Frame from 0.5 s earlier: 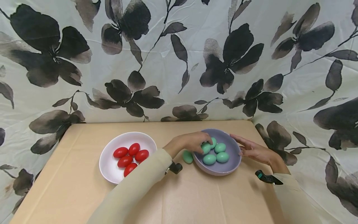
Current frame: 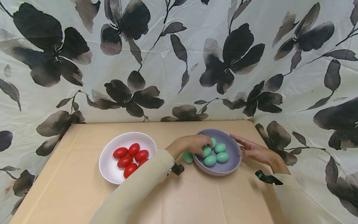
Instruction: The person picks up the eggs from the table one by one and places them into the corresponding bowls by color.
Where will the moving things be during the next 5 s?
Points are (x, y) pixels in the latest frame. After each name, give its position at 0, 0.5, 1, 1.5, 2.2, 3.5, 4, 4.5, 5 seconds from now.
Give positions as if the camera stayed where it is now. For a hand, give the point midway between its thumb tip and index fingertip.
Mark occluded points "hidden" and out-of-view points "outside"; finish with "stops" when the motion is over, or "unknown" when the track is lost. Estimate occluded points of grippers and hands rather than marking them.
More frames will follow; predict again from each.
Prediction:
mint green egg: (206, 151) (205, 154) (213, 161) stops
mint green egg: (187, 157) (187, 157) (187, 157) (187, 157) (187, 157) (188, 158) (185, 151) (185, 148) (190, 145)
left hand: (208, 153) (206, 155) (207, 150) (194, 143) (189, 156) (188, 162) (185, 155) (185, 152) (190, 148)

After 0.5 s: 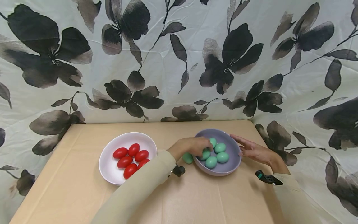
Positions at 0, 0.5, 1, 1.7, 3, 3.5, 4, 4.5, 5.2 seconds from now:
mint green egg: (205, 154) (213, 160) stops
mint green egg: (187, 157) (187, 157) (187, 157) (187, 157) (188, 158) (185, 151) (185, 148) (190, 145) (199, 147)
left hand: (206, 155) (206, 150) (194, 142) (189, 156) (188, 161) (185, 154) (185, 152) (189, 148) (201, 151)

